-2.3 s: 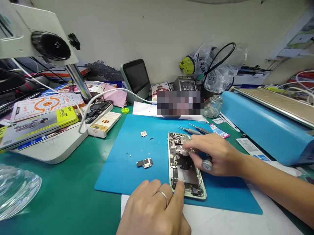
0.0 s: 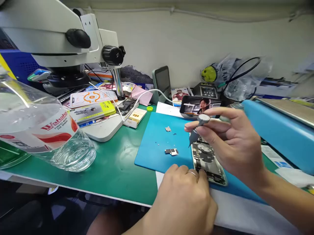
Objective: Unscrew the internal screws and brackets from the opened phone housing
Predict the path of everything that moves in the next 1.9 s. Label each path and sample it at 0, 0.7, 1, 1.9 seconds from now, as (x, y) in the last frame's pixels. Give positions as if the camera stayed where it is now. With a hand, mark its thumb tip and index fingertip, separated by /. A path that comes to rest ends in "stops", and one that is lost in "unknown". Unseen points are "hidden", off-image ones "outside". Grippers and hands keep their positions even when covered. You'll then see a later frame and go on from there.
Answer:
grey precision screwdriver: (197, 130) (180, 129) (182, 129) (214, 140)
right hand: (198, 126)/(199, 112) (179, 126)/(180, 119) (181, 125)/(183, 118) (217, 124)/(220, 121)

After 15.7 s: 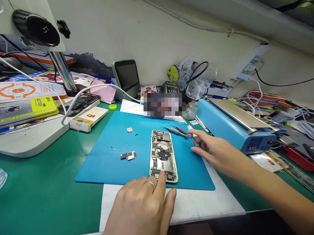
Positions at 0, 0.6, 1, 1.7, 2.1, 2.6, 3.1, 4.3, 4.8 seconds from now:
silver precision screwdriver: (178, 133) (178, 133) (178, 133) (174, 128) (173, 118) (171, 125) (171, 125) (163, 122) (172, 117)
dark precision screwdriver: (183, 130) (183, 130) (183, 130) (180, 127) (178, 126) (176, 133) stops
right hand: (191, 145)/(184, 131) (199, 132)/(196, 128) (189, 136)/(186, 129) (175, 132)/(176, 126) (171, 129)/(172, 123) (177, 127)/(177, 123) (174, 137)/(172, 129) (163, 130)/(161, 125) (172, 133)/(169, 126)

